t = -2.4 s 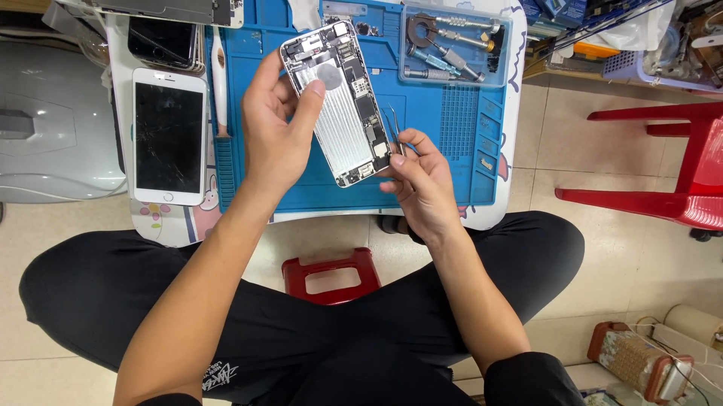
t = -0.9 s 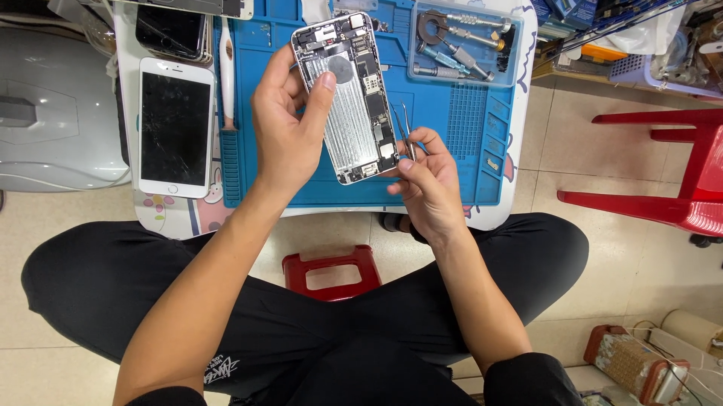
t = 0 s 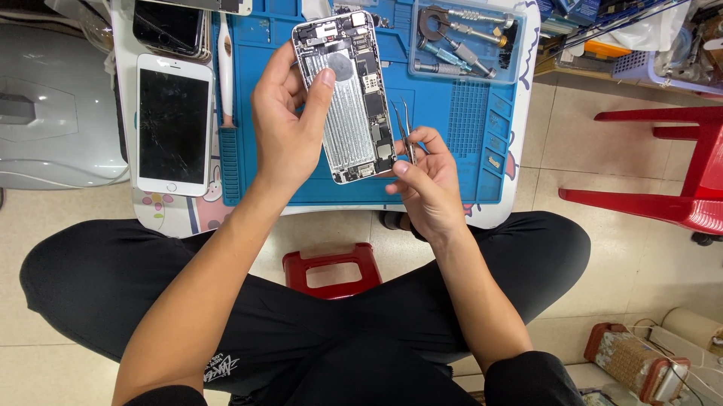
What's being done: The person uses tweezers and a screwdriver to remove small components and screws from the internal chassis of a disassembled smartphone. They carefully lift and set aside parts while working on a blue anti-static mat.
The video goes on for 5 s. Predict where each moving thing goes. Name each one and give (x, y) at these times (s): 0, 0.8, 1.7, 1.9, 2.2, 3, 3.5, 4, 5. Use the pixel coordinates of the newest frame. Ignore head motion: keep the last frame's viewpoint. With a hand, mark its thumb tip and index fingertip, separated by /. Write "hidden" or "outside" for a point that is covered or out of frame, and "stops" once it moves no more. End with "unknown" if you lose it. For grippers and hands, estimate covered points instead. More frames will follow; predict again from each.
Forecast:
left hand: (331, 71)/(329, 51) (337, 85)/(346, 64) (357, 95)/(351, 89) (364, 100)/(352, 88) (361, 107)/(351, 90) (363, 122)/(349, 94) (366, 124)/(352, 89) (367, 125)/(351, 90) (376, 125)/(353, 90)

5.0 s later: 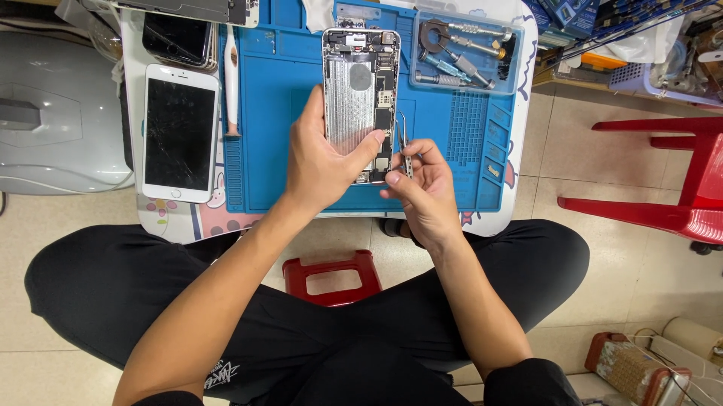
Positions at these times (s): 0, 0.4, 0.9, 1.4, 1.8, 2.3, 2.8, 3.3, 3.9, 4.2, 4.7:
left hand: (378, 134)/(356, 101) (379, 135)/(356, 102) (385, 140)/(357, 100) (384, 141)/(359, 95) (385, 141)/(357, 95) (384, 142)/(356, 93) (379, 139)/(350, 91) (379, 138)/(356, 97) (378, 135)/(357, 95) (348, 113)/(354, 74) (302, 108)/(339, 71)

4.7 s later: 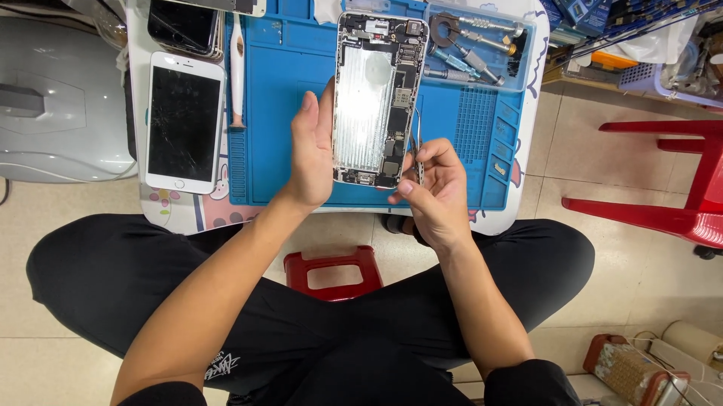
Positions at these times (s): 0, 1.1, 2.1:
left hand: (310, 100)/(348, 64) (345, 106)/(356, 64) (364, 104)/(386, 87)

